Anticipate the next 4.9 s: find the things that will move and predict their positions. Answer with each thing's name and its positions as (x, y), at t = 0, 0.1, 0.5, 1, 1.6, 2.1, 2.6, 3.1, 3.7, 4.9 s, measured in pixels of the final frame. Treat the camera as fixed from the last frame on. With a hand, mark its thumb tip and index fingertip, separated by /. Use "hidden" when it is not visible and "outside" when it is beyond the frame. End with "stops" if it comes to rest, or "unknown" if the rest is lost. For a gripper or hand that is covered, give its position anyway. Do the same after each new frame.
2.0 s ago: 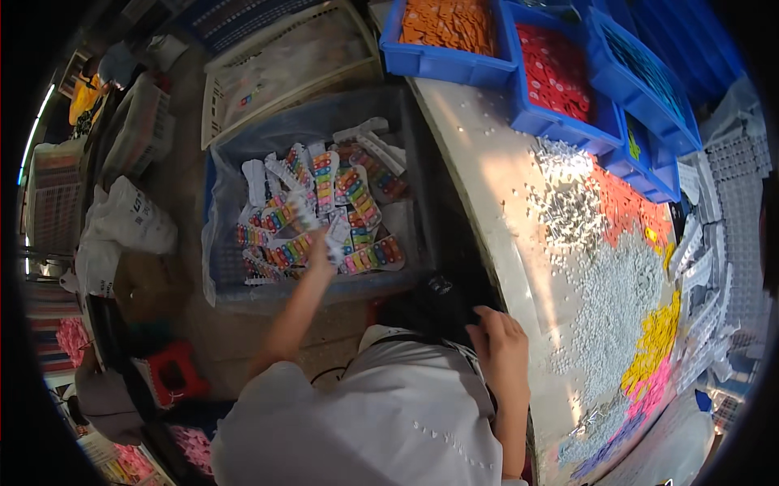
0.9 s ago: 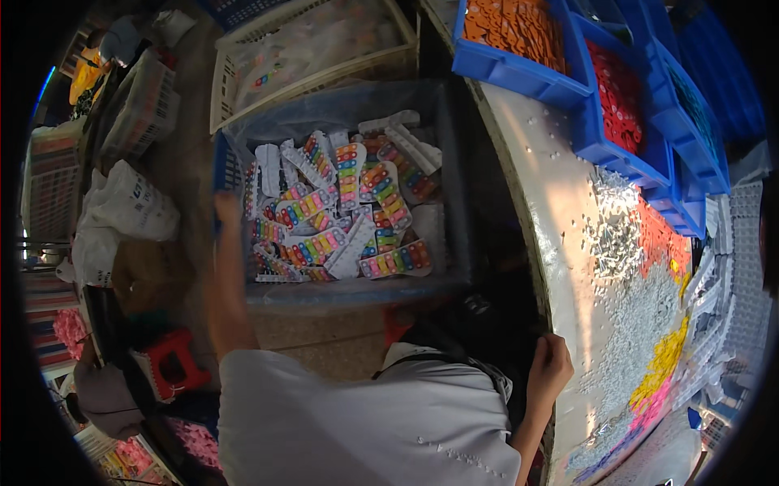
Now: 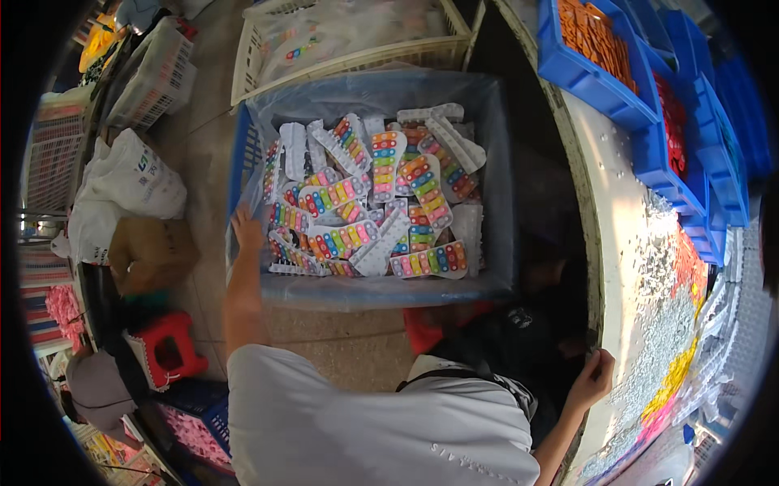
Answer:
clear plastic liner bag: (371, 192) (366, 190) (365, 189) (360, 189) (597, 302) stops
white plastic xylophone base: hidden hidden hidden hidden hidden (722, 328) (711, 298) (701, 379) (637, 378) (635, 386)
left hand: (256, 227)/(252, 219) (246, 220)/(242, 212) (218, 205)/(215, 203) (186, 194)/(186, 198) (542, 296)/(554, 286) (617, 326)/(626, 320) (607, 326)/(613, 325) (620, 338)/(626, 325) (599, 368)/(627, 340) (645, 279)/(650, 277)
right hand: (599, 351)/(598, 352) (599, 347)/(597, 349) (599, 344)/(598, 346) (597, 344)/(595, 346) (599, 371)/(605, 374) (666, 366)/(671, 366) (692, 296)/(703, 296) (664, 395)/(680, 380) (605, 417)/(620, 415) (631, 394)/(639, 392)

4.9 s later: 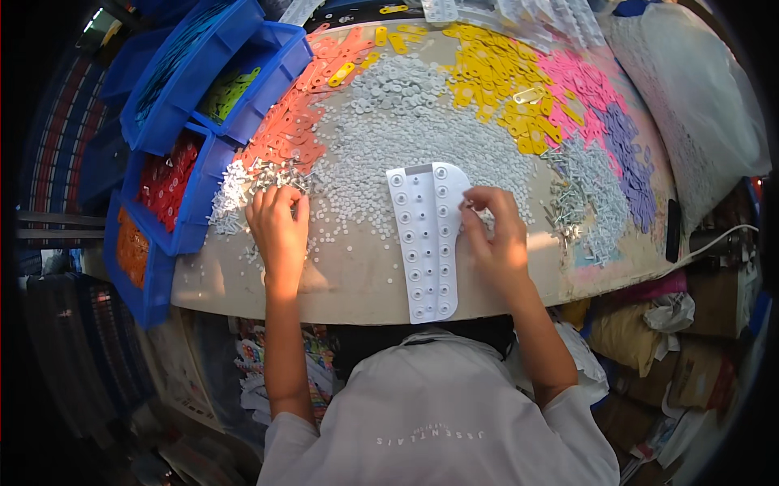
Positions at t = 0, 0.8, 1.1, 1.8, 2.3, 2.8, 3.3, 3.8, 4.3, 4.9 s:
left hand: (304, 199)/(296, 200) (405, 175)/(404, 166) (413, 175)/(412, 170) (308, 206)/(308, 200) (344, 212)/(342, 203) (398, 236)/(388, 228) (423, 231)/(418, 226) (315, 189)/(313, 188) (312, 193)/(313, 183) (415, 266)/(411, 255)
right hand: (470, 211)/(471, 193) (478, 203)/(476, 190) (546, 226)/(550, 219) (551, 222)/(550, 220) (447, 221)/(442, 208) (434, 225)/(424, 199) (549, 219)/(554, 210) (554, 218)/(558, 214) (478, 253)/(472, 242) (443, 257)/(443, 243)

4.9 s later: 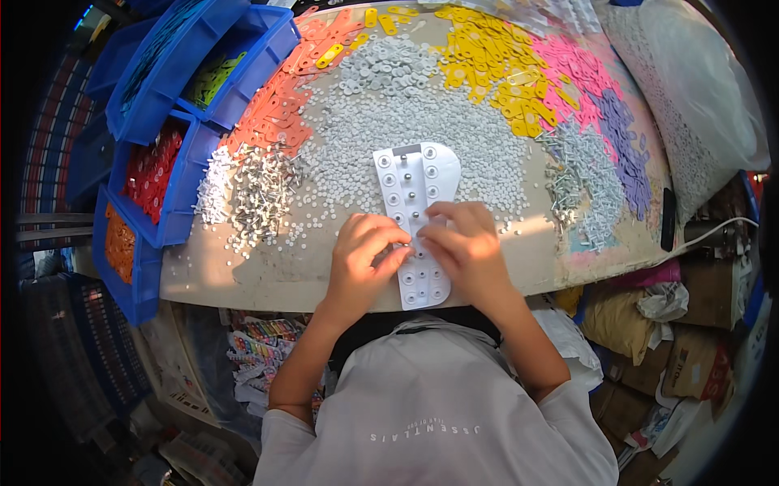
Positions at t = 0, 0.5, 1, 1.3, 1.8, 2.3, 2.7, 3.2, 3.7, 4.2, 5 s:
left hand: (405, 251)/(401, 240) (427, 258)/(419, 254) (282, 215)/(271, 212) (275, 214)/(267, 214) (385, 273)/(380, 267) (423, 284)/(421, 276) (424, 295)/(423, 286) (395, 192)/(376, 155) (364, 85)/(365, 67) (381, 86)/(384, 74) (393, 54)/(398, 47)
right hand: (434, 241)/(434, 227) (550, 203)/(556, 189) (564, 199)/(565, 194) (509, 226)/(508, 220) (434, 280)/(426, 272) (457, 266)/(439, 244) unknown

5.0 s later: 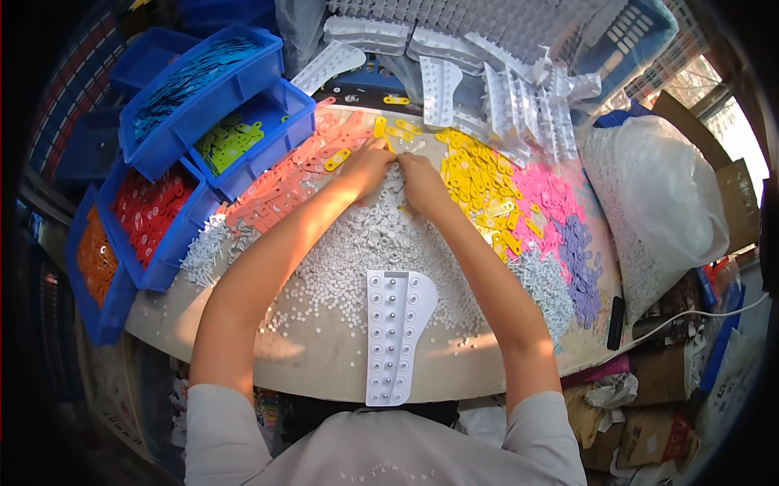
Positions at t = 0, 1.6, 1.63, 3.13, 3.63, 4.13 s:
left hand: (390, 166)/(395, 159) (358, 160)/(363, 158) (358, 160)/(363, 158) (374, 274)/(373, 270) (370, 274)/(369, 272) (386, 251)/(385, 245)
right hand: (408, 172)/(401, 164) (425, 169)/(427, 166) (424, 169)/(426, 166) (415, 278)/(417, 274) (417, 285)/(417, 277) (439, 247)/(437, 242)

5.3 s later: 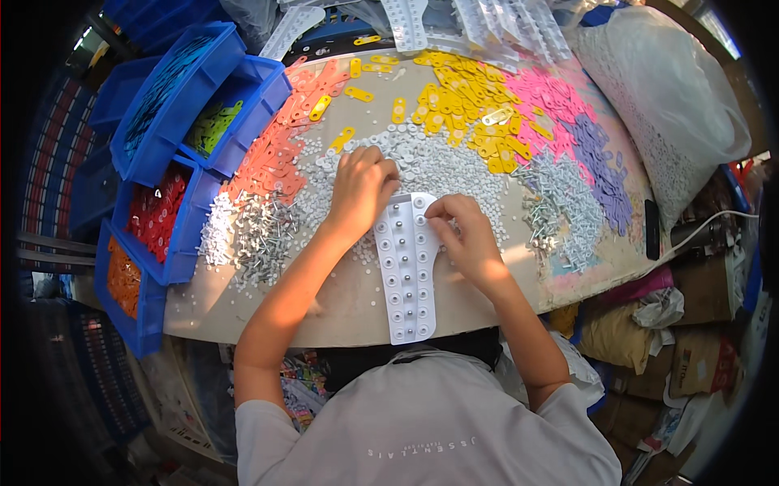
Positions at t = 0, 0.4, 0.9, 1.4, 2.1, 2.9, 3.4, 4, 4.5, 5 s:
left hand: (395, 183)/(392, 178) (375, 216)/(376, 207) (382, 229)/(379, 224) (371, 222)/(370, 214) (345, 182)/(341, 178) (385, 246)/(382, 241) (384, 247)/(383, 242) (337, 187)/(334, 184) (342, 193)/(340, 189) (374, 246)/(374, 239)
right hand: (433, 224)/(432, 218) (424, 220)/(423, 217) (425, 230)/(421, 219) (427, 226)/(424, 218) (419, 171)/(416, 166) (429, 233)/(425, 226) (428, 244)/(426, 235) (430, 244)/(427, 237) (443, 191)/(446, 188) (406, 181)/(413, 179)

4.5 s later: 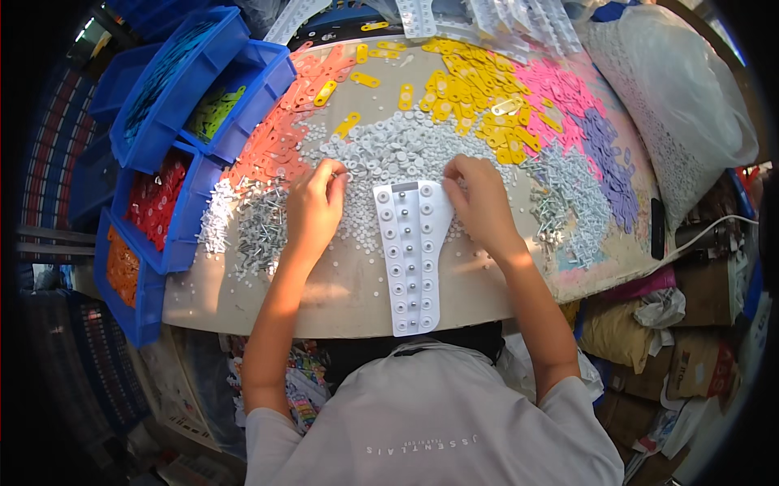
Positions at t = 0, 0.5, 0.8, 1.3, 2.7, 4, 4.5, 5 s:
left hand: (345, 180)/(343, 176) (377, 235)/(377, 227) (390, 259)/(394, 249) (395, 255)/(390, 251) (374, 232)/(373, 219) (385, 249)/(384, 242) (367, 200)/(373, 194) (375, 189)/(375, 183)
right hand: (449, 180)/(452, 177) (411, 168)/(418, 167) (438, 207)/(444, 204) (432, 243)/(435, 236) (430, 165)/(433, 161) (441, 263)/(438, 256) (439, 212)/(436, 184) (427, 182)/(424, 172)

